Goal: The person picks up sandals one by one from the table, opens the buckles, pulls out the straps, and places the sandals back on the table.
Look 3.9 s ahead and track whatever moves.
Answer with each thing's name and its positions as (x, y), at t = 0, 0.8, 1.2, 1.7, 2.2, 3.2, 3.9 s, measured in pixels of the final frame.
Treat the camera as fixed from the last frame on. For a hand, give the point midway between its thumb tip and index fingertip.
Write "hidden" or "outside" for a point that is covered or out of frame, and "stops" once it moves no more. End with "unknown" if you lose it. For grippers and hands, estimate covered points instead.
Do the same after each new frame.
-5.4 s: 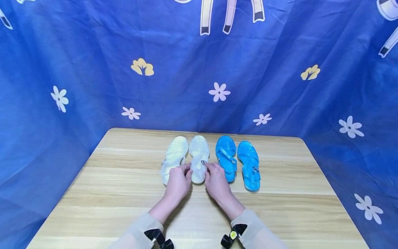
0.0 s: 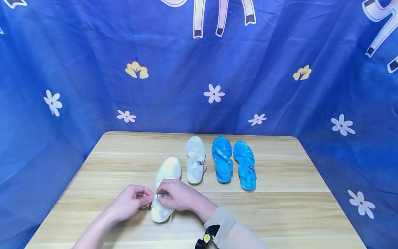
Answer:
right hand: (146, 198) (147, 197) (147, 198) (147, 198) (147, 198) (149, 196) (152, 185)

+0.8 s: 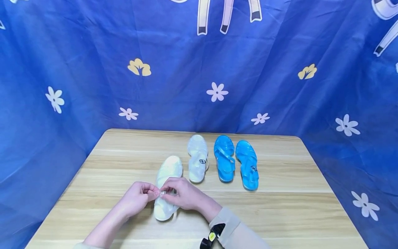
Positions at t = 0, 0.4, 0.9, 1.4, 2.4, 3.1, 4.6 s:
right hand: (149, 196) (149, 197) (149, 197) (149, 196) (151, 194) (155, 183) (150, 193)

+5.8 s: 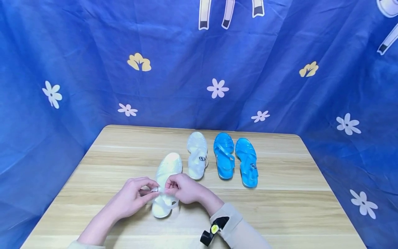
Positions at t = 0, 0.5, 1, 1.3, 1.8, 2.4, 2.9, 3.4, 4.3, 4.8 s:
right hand: (156, 193) (151, 192) (152, 192) (156, 191) (156, 187) (154, 167) (153, 171) (162, 178) (159, 194) (160, 189)

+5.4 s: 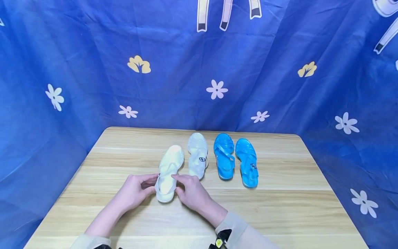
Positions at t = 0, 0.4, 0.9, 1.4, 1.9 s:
white jelly sandal: (169, 173) (170, 167) (172, 161) (174, 158) (174, 158)
left hand: (148, 183) (151, 176) (152, 169) stops
right hand: (162, 182) (166, 175) (169, 167) (171, 164) (166, 168)

